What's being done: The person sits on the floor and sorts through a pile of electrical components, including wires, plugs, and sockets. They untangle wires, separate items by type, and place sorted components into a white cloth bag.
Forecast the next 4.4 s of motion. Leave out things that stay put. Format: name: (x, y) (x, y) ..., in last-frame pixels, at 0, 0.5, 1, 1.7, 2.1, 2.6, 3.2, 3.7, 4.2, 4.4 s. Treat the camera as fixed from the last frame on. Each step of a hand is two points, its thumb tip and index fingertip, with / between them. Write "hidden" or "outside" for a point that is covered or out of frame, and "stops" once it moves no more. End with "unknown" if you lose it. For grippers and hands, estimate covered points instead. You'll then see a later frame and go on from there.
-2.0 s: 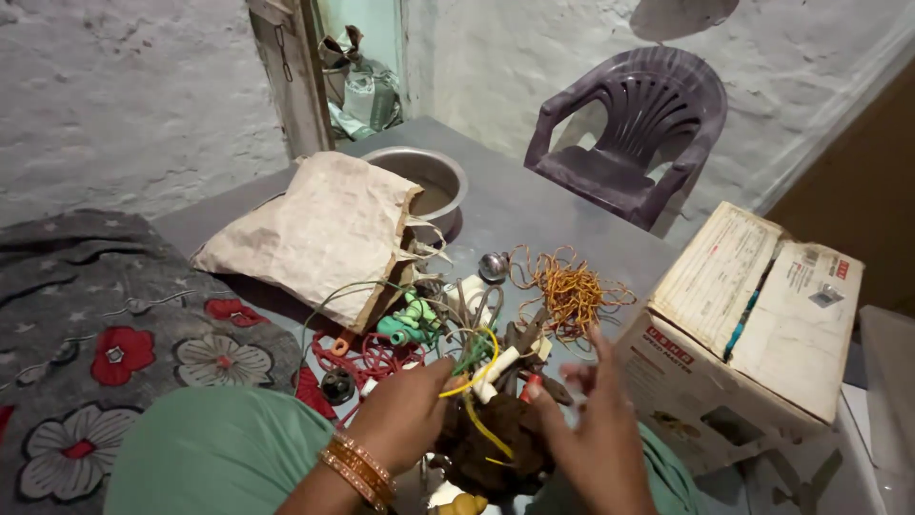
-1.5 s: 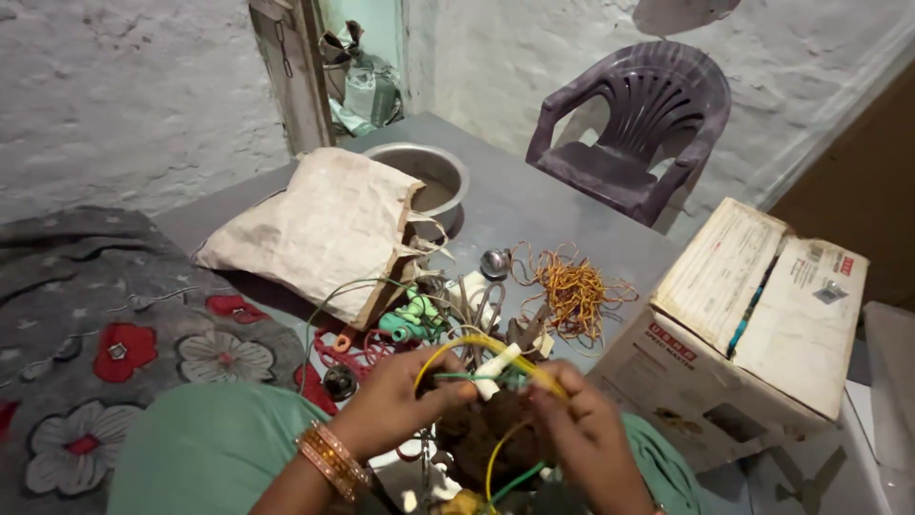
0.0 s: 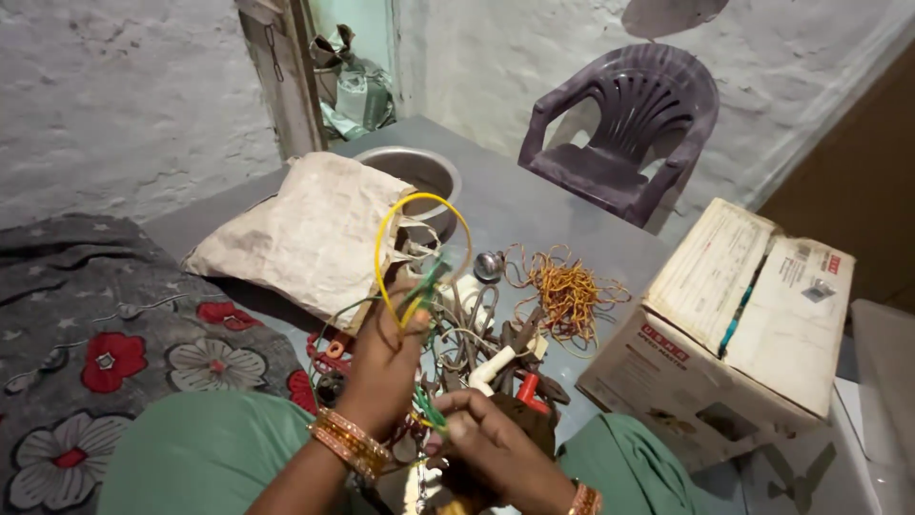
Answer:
yellow and green wire bundle: (415, 286) (438, 318) (431, 367) (458, 436) (452, 386) (430, 362) (418, 338) (424, 386) (466, 439) (465, 401)
left hand: (426, 313)/(429, 290) (376, 339)/(408, 278) (383, 346)/(396, 324) (446, 444)/(457, 435) (446, 393)/(457, 331) (395, 353)/(402, 327) (397, 319)/(401, 325) (398, 366)/(405, 357) (454, 446)/(449, 450) (467, 393)/(463, 402)
right hand: (455, 423)/(438, 414) (452, 406)/(459, 395) (451, 407)/(466, 388) (483, 389)/(478, 392) (471, 404)/(458, 411) (435, 411)/(434, 398) (426, 437)/(432, 433) (472, 402)/(474, 397) (497, 370)/(490, 373) (468, 398)/(461, 396)

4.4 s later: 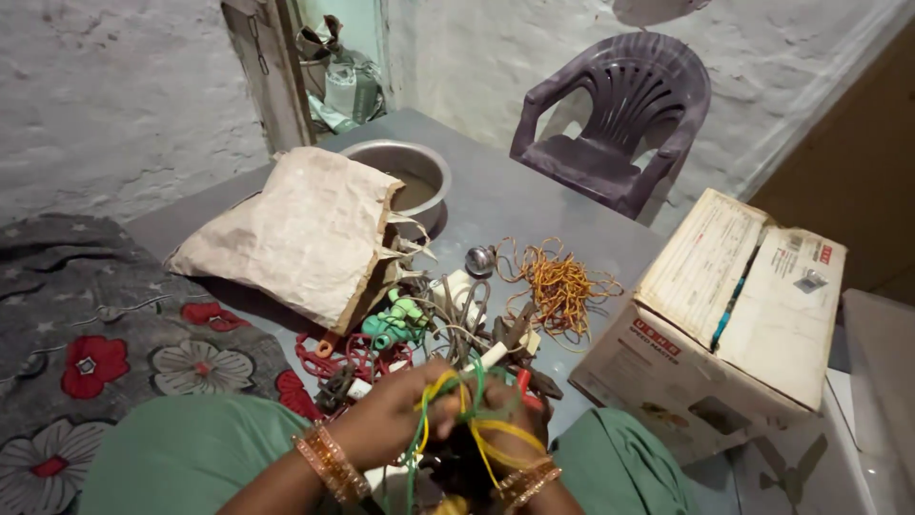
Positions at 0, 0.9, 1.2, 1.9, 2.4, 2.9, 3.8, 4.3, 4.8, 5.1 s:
yellow and green wire bundle: (457, 408) (432, 398) (455, 448) (460, 425) (434, 357) (414, 378) (446, 461) (420, 321) (408, 390) (456, 453)
left hand: (458, 401)/(454, 410) (402, 391)/(413, 380) (419, 453)/(432, 451) (457, 423)/(449, 430) (427, 362)/(408, 340) (364, 336)/(371, 325) (413, 465)/(437, 464) (406, 321)/(406, 319) (388, 382)/(401, 372) (423, 450)/(439, 449)
right hand: (462, 403)/(454, 401) (492, 375)/(493, 367) (495, 373)/(489, 371) (481, 380)/(466, 388) (440, 429)/(435, 441) (465, 403)/(466, 396) (508, 380)/(510, 377) (464, 405)/(458, 416) (459, 404)/(459, 393) (505, 373)/(502, 377)

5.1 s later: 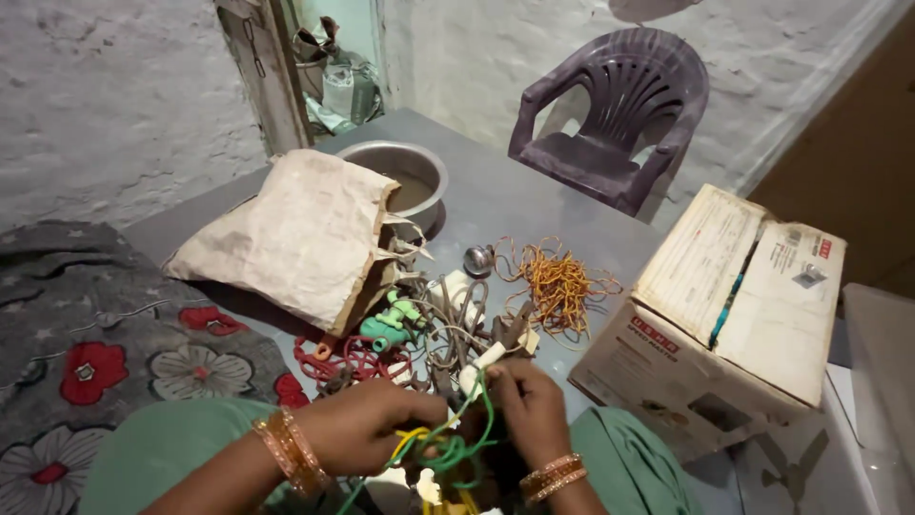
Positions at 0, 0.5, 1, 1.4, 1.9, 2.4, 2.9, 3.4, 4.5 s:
yellow and green wire bundle: (448, 449) (395, 308) (412, 413) (440, 401) (404, 397) (448, 423) (441, 377) (551, 352) (588, 312)
left hand: (413, 446)/(430, 445) (372, 320)/(368, 312) (386, 401)/(400, 390) (421, 398)/(417, 399) (383, 380)/(386, 374) (424, 411)/(423, 411) (405, 388)/(413, 363) (494, 471)/(492, 395) (417, 411)/(423, 397)
right hand: (497, 369)/(494, 373) (404, 439)/(395, 435) (473, 388)/(474, 379) (454, 420)/(449, 402) (424, 433)/(430, 430) (466, 386)/(454, 391) (443, 400)/(430, 381) (516, 391)/(540, 365) (558, 326)/(602, 288)

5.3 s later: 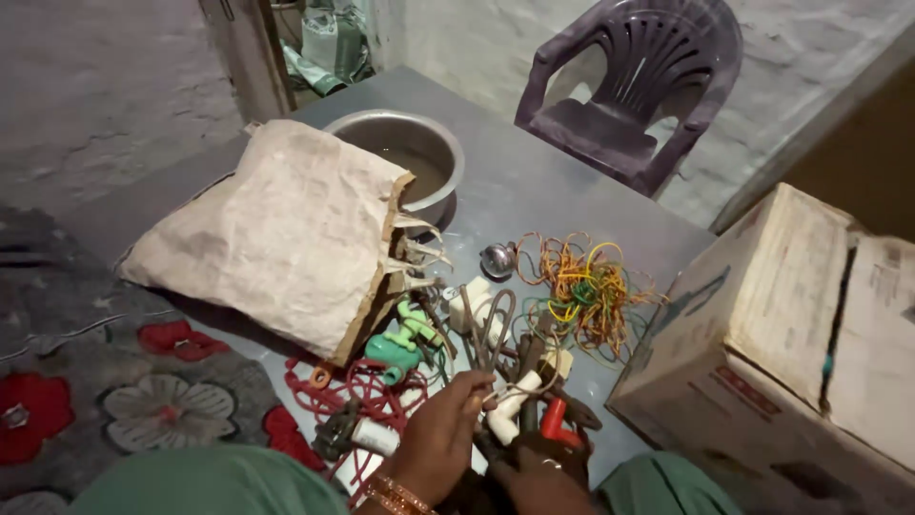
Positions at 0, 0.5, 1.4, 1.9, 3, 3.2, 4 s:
dark brown rag: (493, 484) (489, 432) (485, 436) (452, 445) (489, 432) (490, 432) (428, 423)
off-white electrical cable: (508, 392) (482, 388) (470, 398) (443, 402) (476, 393) (474, 391) hidden
left hand: (475, 401)/(487, 380) (452, 409)/(462, 381) (429, 424)/(439, 396) (442, 404)/(437, 404) (450, 424)/(440, 436) (438, 422)/(430, 449) (414, 421)/(412, 414)
right hand: (504, 486)/(482, 446) (507, 452)/(515, 423) (514, 389)/(505, 371) (456, 412)/(449, 384) (524, 390)/(517, 354) (526, 385)/(519, 353) (457, 455)/(436, 374)

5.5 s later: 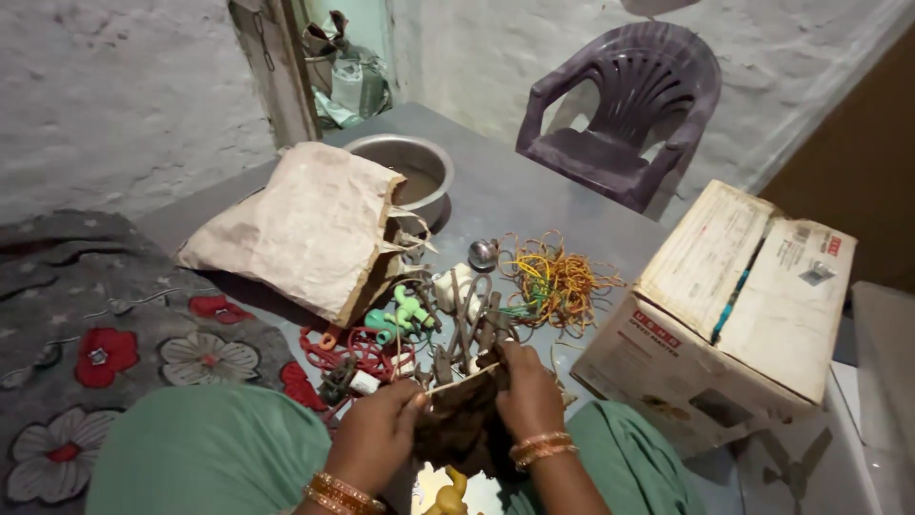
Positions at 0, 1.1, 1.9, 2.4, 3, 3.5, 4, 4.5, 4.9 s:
dark brown rag: (462, 422) (479, 419) (482, 414) (420, 439) (452, 439) (475, 423) (429, 445) (465, 432) (481, 422)
off-white electrical cable: (457, 382) (466, 383) (439, 365) (499, 429) (436, 402) (445, 370) (503, 400) (443, 394) (453, 378)
left hand: (423, 400)/(422, 393) (395, 421)/(390, 421) (367, 380)/(372, 402) (403, 433)/(405, 427) (424, 420)/(414, 422) (398, 400)/(394, 402) (413, 421)/(420, 407) (415, 413)/(418, 406) (409, 403)/(409, 401)
right hand: (506, 386)/(504, 350) (545, 376)/(546, 340) (520, 365)/(536, 335) (423, 449)/(407, 386) (458, 392)/(446, 370) (518, 379)/(512, 337) (452, 440)/(415, 382) (498, 413)/(486, 362) (522, 382)/(520, 337)

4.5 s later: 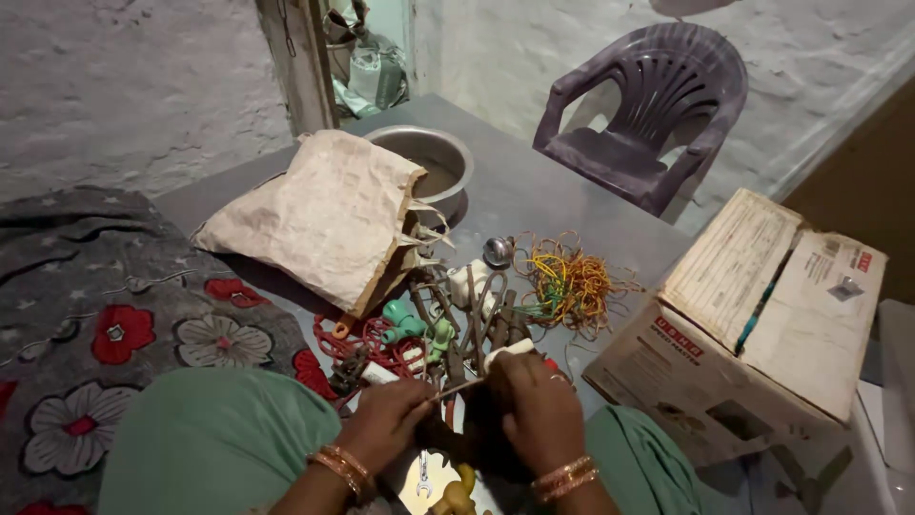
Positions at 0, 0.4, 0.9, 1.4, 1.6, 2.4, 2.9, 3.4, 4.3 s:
dark brown rag: (479, 426) (494, 417) (473, 420) (460, 434) (484, 417) (498, 411) (482, 404) (488, 415) (473, 403)
off-white electrical cable: (457, 388) (469, 372) (447, 379) (453, 386) (466, 375) (484, 307) (460, 354) (477, 368) (449, 367)
left hand: (429, 405)/(432, 399) (426, 395)/(426, 394) (430, 391)/(432, 387) (447, 393)/(444, 391) (431, 404)/(427, 399) (444, 298)/(459, 292) (452, 358)/(448, 351) (459, 378)/(464, 383) (441, 367)/(440, 366)
right hand: (512, 409)/(503, 358) (536, 380)/(536, 335) (493, 412)/(468, 356) (481, 402)/(474, 360) (510, 388)/(510, 341) (526, 366)/(546, 333) (506, 408)/(495, 343) (510, 391)/(514, 345) (487, 404)/(488, 341)

